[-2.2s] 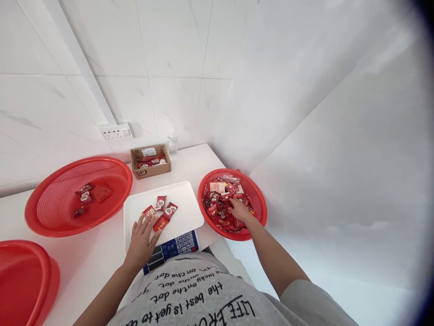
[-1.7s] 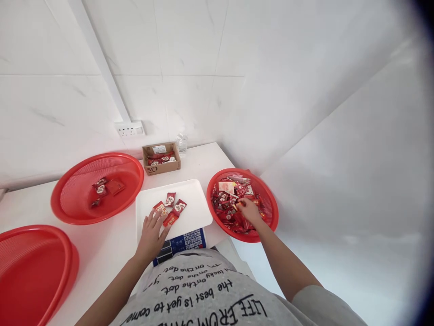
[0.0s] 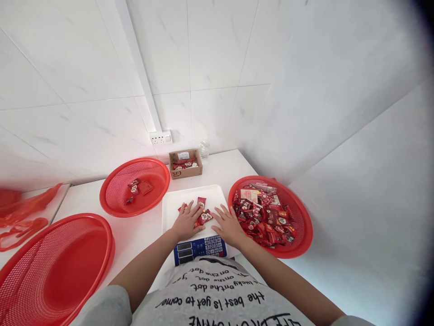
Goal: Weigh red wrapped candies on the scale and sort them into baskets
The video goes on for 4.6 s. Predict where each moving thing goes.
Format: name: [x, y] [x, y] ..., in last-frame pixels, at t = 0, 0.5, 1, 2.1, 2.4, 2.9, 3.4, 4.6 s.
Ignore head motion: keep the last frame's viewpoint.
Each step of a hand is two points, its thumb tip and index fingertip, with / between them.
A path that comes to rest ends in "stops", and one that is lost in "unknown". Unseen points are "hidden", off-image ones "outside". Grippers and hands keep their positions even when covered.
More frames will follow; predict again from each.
small dark red candy: hidden hidden hidden [256, 203] [208, 207] [208, 203] [202, 200] hidden
left hand: [205, 228]/[205, 208] [201, 228]/[197, 205] [204, 230]/[205, 210] [180, 225]/[178, 215] [186, 226]/[184, 215] [207, 222]/[206, 205] [209, 218]/[204, 203] [209, 223]/[212, 207]
right hand: [213, 227]/[210, 214] [204, 217]/[200, 204] [226, 203]/[222, 194] [251, 203]/[249, 203] [220, 203]/[219, 195] [224, 213]/[224, 201] stops

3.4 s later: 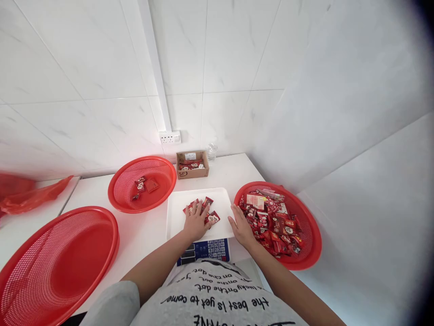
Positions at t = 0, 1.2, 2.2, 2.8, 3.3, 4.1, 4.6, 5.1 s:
left hand: [214, 221]/[209, 205] [213, 225]/[217, 210] [215, 223]/[215, 207] [211, 226]/[215, 211] [217, 221]/[214, 204] [214, 216]/[212, 201] [211, 220]/[213, 206] [215, 222]/[217, 208]

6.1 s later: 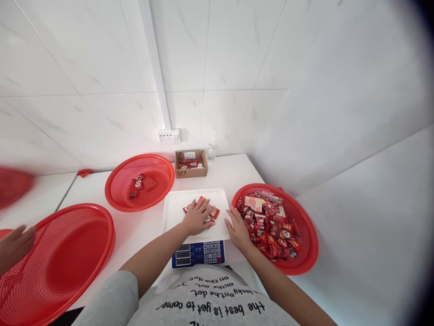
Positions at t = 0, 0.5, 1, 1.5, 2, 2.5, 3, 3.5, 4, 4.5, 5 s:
left hand: [214, 224]/[214, 208] [215, 219]/[214, 206] [213, 221]/[211, 204] [210, 215]/[210, 203] [194, 220]/[197, 208] [197, 220]/[197, 208] [193, 220]/[196, 213] [204, 224]/[210, 207] [208, 214]/[207, 202] [199, 218]/[198, 206] [157, 193]/[159, 191]
right hand: [226, 220]/[225, 211] [227, 221]/[224, 211] [226, 221]/[224, 212] [226, 220]/[224, 211] [203, 221]/[204, 207] [202, 220]/[202, 207] [205, 224]/[204, 210] [210, 221]/[209, 208] [230, 218]/[232, 209] stops

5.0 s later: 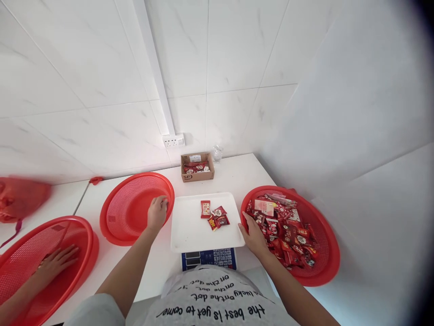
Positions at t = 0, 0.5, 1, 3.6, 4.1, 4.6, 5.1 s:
small pile of red wrapped candies: [214, 215] [216, 214] [215, 216] [153, 206] stops
dark red square candy: hidden hidden hidden hidden hidden [265, 218] [212, 210]
red and white wrapped candies: hidden hidden hidden hidden hidden [268, 223] [223, 214]
left hand: [164, 200]/[166, 197] [221, 227]/[219, 209] [213, 218]/[215, 215] [177, 218]/[175, 208] [188, 226]/[188, 217] [188, 228]/[188, 221] [192, 230]/[193, 222]

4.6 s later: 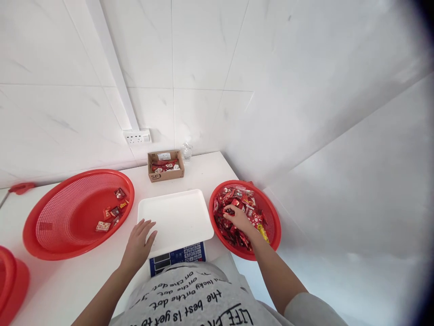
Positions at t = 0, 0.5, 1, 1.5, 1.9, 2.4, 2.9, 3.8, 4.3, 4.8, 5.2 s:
dark red square candy: [229, 211] [180, 209] [163, 215] [178, 215] [165, 213] [165, 213] [165, 213] [164, 213] [163, 212] [168, 208] [169, 208]
red and white wrapped candies: [232, 215] [192, 212] [185, 216] [209, 217] [204, 222] hidden hidden hidden hidden hidden hidden
yellow wrapped candy: [263, 234] [263, 234] [263, 234] [263, 234] [263, 234] [262, 222] [261, 210] [173, 227] [174, 230] [175, 227] [175, 226]
red candy with white circle: hidden hidden hidden hidden hidden hidden [269, 214] [190, 213] [186, 220] stops
left hand: [155, 232]/[155, 224] [161, 233]/[162, 224] [169, 229]/[168, 214] [175, 217]/[181, 211] [201, 222]/[203, 212] [176, 231]/[175, 225] [179, 234]/[178, 230] [173, 236]/[172, 218] [181, 231]/[182, 212] [184, 229]/[185, 214] [179, 235]/[181, 219]
right hand: [225, 214]/[223, 210] [189, 210]/[187, 202] [187, 219]/[182, 209] [207, 218]/[203, 207] [204, 227]/[202, 212] [252, 228]/[260, 213] [260, 210]/[261, 205] [184, 219]/[186, 202] [233, 218]/[234, 207] unknown

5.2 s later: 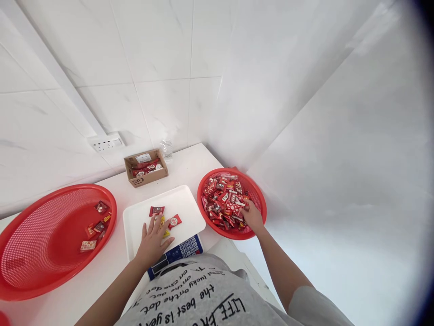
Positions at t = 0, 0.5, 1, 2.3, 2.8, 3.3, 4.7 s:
dark red square candy: [157, 211] [157, 211] [157, 211] [154, 211] [155, 210] [165, 207] [168, 216]
yellow wrapped candy: [165, 228] [162, 228] [162, 228] hidden hidden hidden [157, 212]
long pale pink candy packet: [241, 205] [241, 199] [196, 201] [176, 208] [175, 220] [169, 231] [151, 231]
left hand: [171, 235]/[171, 220] [165, 242]/[163, 225] [164, 244]/[160, 226] [171, 225]/[170, 211] [172, 218]/[164, 207] [167, 219]/[164, 203] [152, 217]/[147, 205]
right hand: [241, 208]/[242, 200] [247, 195]/[246, 192] [206, 191]/[206, 187] [205, 219]/[206, 208] stops

